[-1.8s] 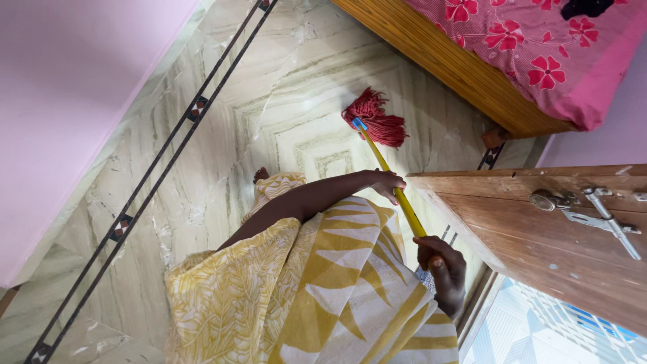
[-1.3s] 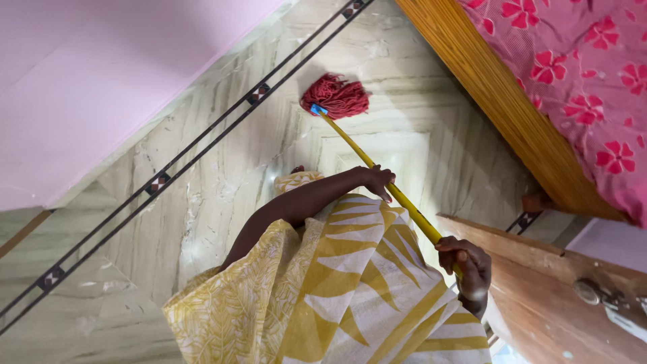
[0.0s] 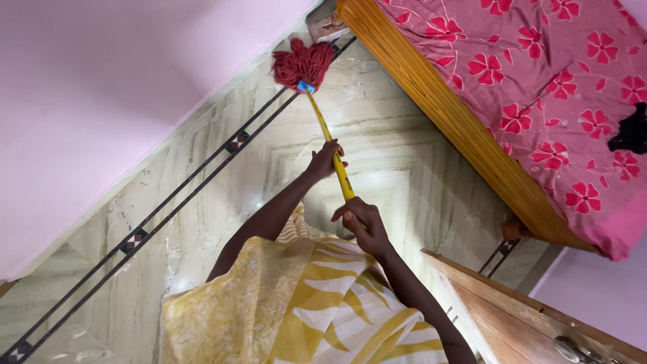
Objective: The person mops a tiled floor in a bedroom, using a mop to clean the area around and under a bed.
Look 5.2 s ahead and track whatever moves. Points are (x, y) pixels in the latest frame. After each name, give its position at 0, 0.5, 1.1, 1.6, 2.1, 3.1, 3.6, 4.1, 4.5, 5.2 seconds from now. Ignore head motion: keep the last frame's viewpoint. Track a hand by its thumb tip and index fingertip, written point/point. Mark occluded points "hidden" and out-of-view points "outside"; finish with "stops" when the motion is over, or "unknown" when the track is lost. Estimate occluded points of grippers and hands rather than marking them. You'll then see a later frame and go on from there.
red string mop with yellow handle: (322, 123) (386, 127) (508, 184) (458, 184) (382, 146) (492, 253) (503, 211) (449, 136) (447, 133) (529, 216)
left hand: (349, 164)/(343, 152) (398, 156)/(394, 153) (483, 224)/(481, 213) (447, 223)/(440, 216) (401, 184)/(394, 179) (462, 314)/(467, 303) (484, 250)/(485, 246) (446, 164)/(442, 156) (434, 173)/(437, 158) (485, 246)/(487, 238)
right hand: (343, 211)/(336, 217) (444, 207)/(431, 214) (529, 256)/(509, 257) (533, 282)/(503, 274) (471, 233)/(450, 236) outside (599, 320)/(561, 301) (490, 212)/(474, 215) (490, 215)/(475, 219) (523, 266)/(512, 267)

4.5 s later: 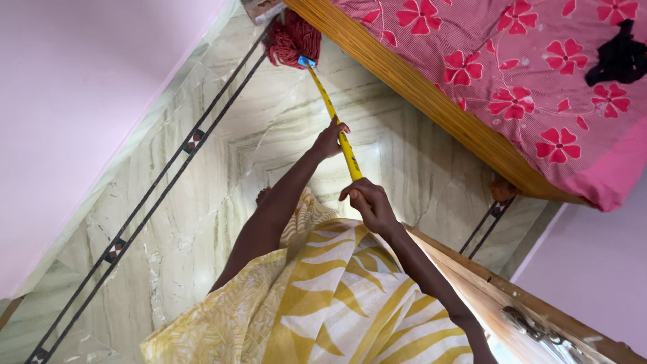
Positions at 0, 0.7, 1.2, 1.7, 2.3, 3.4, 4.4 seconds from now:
red string mop with yellow handle: (328, 102) (434, 182) (389, 174) (291, 98) (216, 57) (387, 199) (173, 64)
left hand: (351, 147)/(349, 130) (417, 218)/(418, 209) (387, 216)/(390, 207) (322, 157)/(326, 143) (280, 102)/(276, 90) (389, 252)/(401, 239) (255, 101)/(244, 85)
right hand: (350, 191)/(341, 198) (382, 245)/(375, 247) (360, 248)/(347, 245) (283, 189)/(278, 191) (259, 108)/(250, 124) (398, 301)/(374, 275) (233, 111)/(230, 127)

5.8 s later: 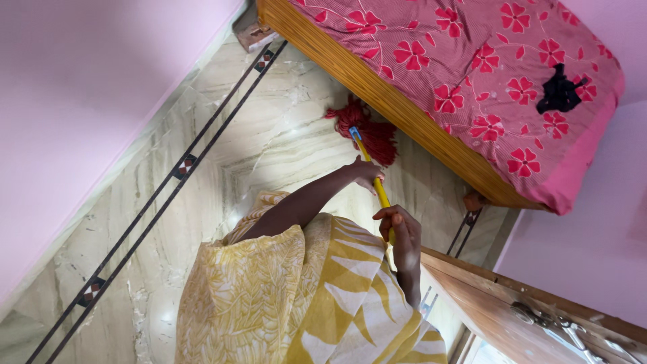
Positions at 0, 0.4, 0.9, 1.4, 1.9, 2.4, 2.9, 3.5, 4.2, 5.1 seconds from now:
red string mop with yellow handle: (367, 158) (275, 114) (235, 105) (356, 175) (388, 195) (290, 147) (199, 128) (302, 173) (391, 208) (164, 191)
left hand: (373, 197)/(379, 184) (311, 161)/(313, 148) (297, 146)/(295, 133) (386, 232)/(390, 222) (404, 243)/(406, 231) (339, 185)/(337, 172) (278, 138)/(266, 128) (358, 204)/(352, 193) (403, 237)/(403, 225) (241, 189)/(231, 179)
right hand: (395, 212)/(376, 219) (333, 183)/(322, 193) (330, 156)/(318, 168) (455, 276)/(428, 276) (487, 295)/(452, 280) (422, 204)/(396, 206) (346, 110)/(319, 123) (442, 220)/(413, 231) (467, 285)/(442, 285) (264, 215)/(259, 230)

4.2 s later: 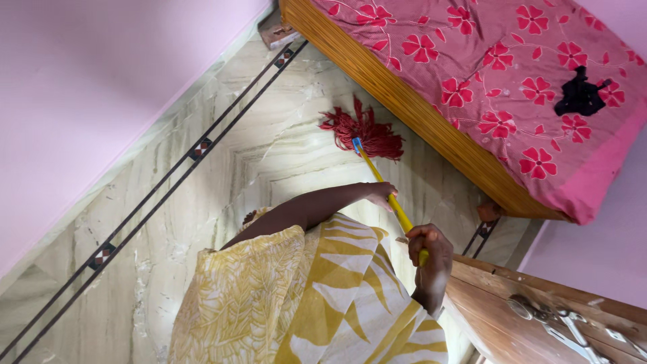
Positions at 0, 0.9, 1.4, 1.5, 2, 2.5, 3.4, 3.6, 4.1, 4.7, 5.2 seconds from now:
red string mop with yellow handle: (375, 172) (161, 135) (222, 143) (246, 142) (357, 158) (323, 152) (144, 131) (162, 146) (301, 197) (398, 260) (336, 225)
left hand: (393, 215)/(394, 203) (237, 154)/(230, 144) (298, 184)/(296, 168) (314, 188)/(313, 174) (380, 210)/(381, 201) (354, 198)/(354, 189) (216, 142)/(205, 134) (239, 166)/(232, 155) (334, 230)/(334, 222) (400, 286)/(395, 277) (355, 276)/(364, 264)
right hand: (434, 231)/(411, 234) (238, 147)/(235, 167) (327, 187)/(311, 204) (347, 197)/(329, 213) (393, 241)/(371, 246) (368, 221)/(352, 224) (169, 165)/(172, 157) (201, 200)/(206, 202) (308, 303)/(309, 301) (373, 345)/(388, 346) (364, 352)/(382, 344)

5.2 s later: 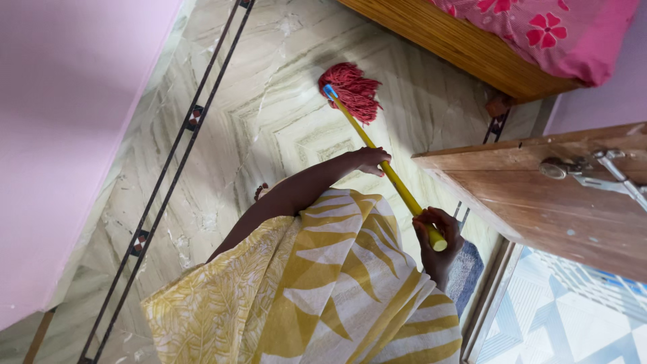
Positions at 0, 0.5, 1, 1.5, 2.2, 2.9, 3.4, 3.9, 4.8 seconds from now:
red string mop with yellow handle: (357, 127) (225, 111) (249, 122) (385, 141) (377, 149) (204, 112) (154, 118) (241, 152) (332, 187)
left hand: (384, 180)/(390, 167) (289, 137)/(278, 118) (312, 151)/(301, 123) (405, 188)/(411, 167) (404, 191)/(410, 177) (283, 131)/(275, 119) (235, 147)/(225, 124) (318, 184)/(310, 159) (365, 231)/(380, 211)
right hand: (416, 224)/(433, 211) (308, 173)/(305, 157) (329, 191)/(326, 179) (418, 234)/(414, 221) (440, 246)/(441, 224) (284, 144)/(285, 137) (195, 196)/(191, 189) (291, 256)/(286, 249) (393, 301)/(393, 287)

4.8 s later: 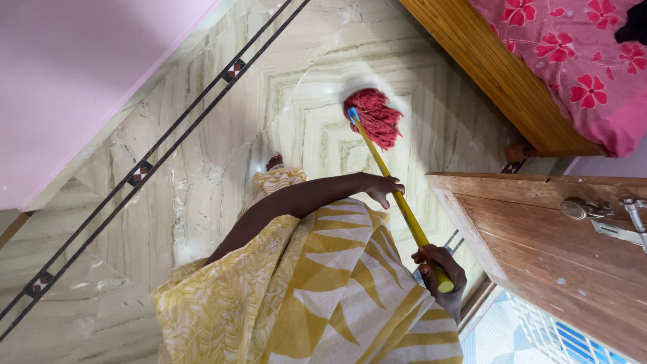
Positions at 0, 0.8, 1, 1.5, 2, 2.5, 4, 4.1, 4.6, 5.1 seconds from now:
red string mop with yellow handle: (375, 153) (281, 100) (322, 118) (432, 189) (423, 197) (315, 140) (370, 183) (392, 194) (411, 197) (323, 160)
left hand: (385, 212)/(404, 197) (322, 142)/(322, 114) (348, 174)/(358, 147) (415, 235)/(433, 222) (419, 249)/(434, 237) (347, 200)/(357, 182) (383, 248)/(394, 226) (394, 255)/(408, 235) (384, 222)/(406, 224) (323, 191)/(351, 191)
right hand: (422, 261)/(424, 250) (341, 180)/(338, 176) (382, 215)/(379, 207) (434, 285)/(440, 264) (471, 315)/(480, 297) (385, 254)/(387, 236) (392, 303)/(392, 291) (395, 305)/(394, 293) (364, 259)/(365, 251) (301, 270)/(295, 254)

